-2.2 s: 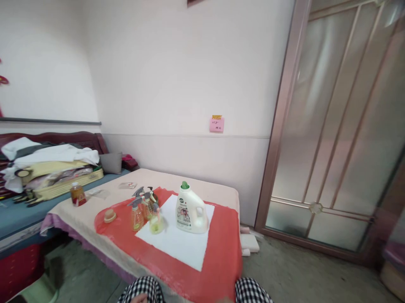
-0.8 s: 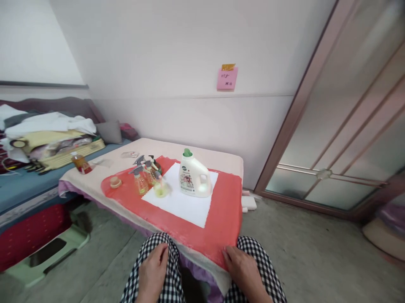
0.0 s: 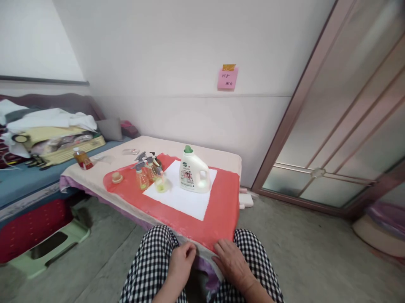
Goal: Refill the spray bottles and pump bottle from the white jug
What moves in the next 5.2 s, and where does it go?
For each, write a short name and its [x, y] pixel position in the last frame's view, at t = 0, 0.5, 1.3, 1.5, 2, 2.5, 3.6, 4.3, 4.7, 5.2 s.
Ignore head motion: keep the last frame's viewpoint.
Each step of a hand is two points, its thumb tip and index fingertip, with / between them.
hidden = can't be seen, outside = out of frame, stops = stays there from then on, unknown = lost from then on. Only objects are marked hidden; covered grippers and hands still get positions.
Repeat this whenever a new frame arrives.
left hand: [194, 249]/[196, 253] [199, 242]/[202, 249] [196, 238]/[196, 247] [196, 238]/[196, 247] [195, 241]/[195, 248] [194, 241]/[194, 247] [187, 237]/[186, 241] [188, 238]/[188, 246] [199, 246]/[200, 247] [197, 250]/[202, 240]

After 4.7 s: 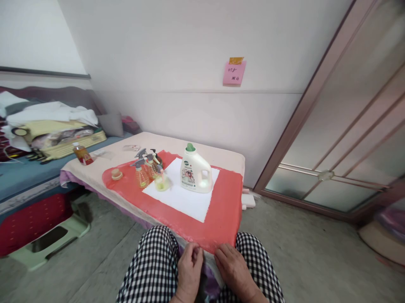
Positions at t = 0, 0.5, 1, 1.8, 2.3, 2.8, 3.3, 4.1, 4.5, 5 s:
left hand: [199, 249]/[201, 250] [197, 253]/[203, 242] [197, 253]/[203, 245] [200, 243]/[202, 247] stops
right hand: [218, 255]/[218, 262] [219, 256]/[218, 262] [220, 255]/[217, 260] [212, 255]/[217, 257] [216, 249]/[218, 254] [215, 249]/[217, 253] [216, 250]/[217, 254] [212, 249]/[215, 252] [214, 250]/[215, 253] [212, 252]/[214, 258]

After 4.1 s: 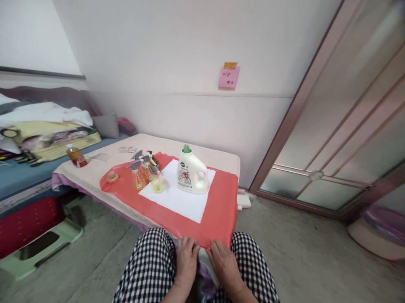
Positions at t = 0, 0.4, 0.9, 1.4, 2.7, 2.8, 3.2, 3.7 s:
right hand: [208, 249]/[212, 253] [210, 251]/[211, 254] [208, 252]/[210, 258] [208, 254]/[211, 259] [207, 254]/[210, 258] [207, 253]/[210, 257] [205, 222]/[209, 224] [205, 222]/[208, 221]

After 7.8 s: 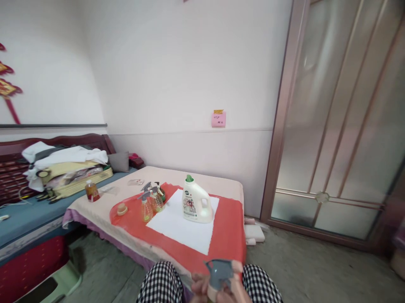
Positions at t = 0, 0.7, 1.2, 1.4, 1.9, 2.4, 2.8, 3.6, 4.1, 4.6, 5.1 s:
yellow translucent spray bottle: hidden [173, 264] [168, 217] [169, 209] [177, 212] [184, 217] [189, 219] stops
white jug with green spout: [196, 202] [196, 202] [196, 202] [196, 202] [200, 201] [223, 203] [228, 202] [225, 197] stops

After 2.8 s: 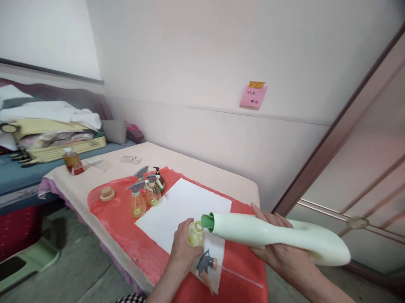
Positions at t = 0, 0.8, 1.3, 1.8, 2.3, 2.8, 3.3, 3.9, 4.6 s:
white jug with green spout: [275, 237] [273, 228] [269, 226] [270, 224] stops
right hand: [252, 235]/[253, 207] [247, 229]/[244, 203] [244, 227]/[241, 201] [245, 226]/[241, 201] stops

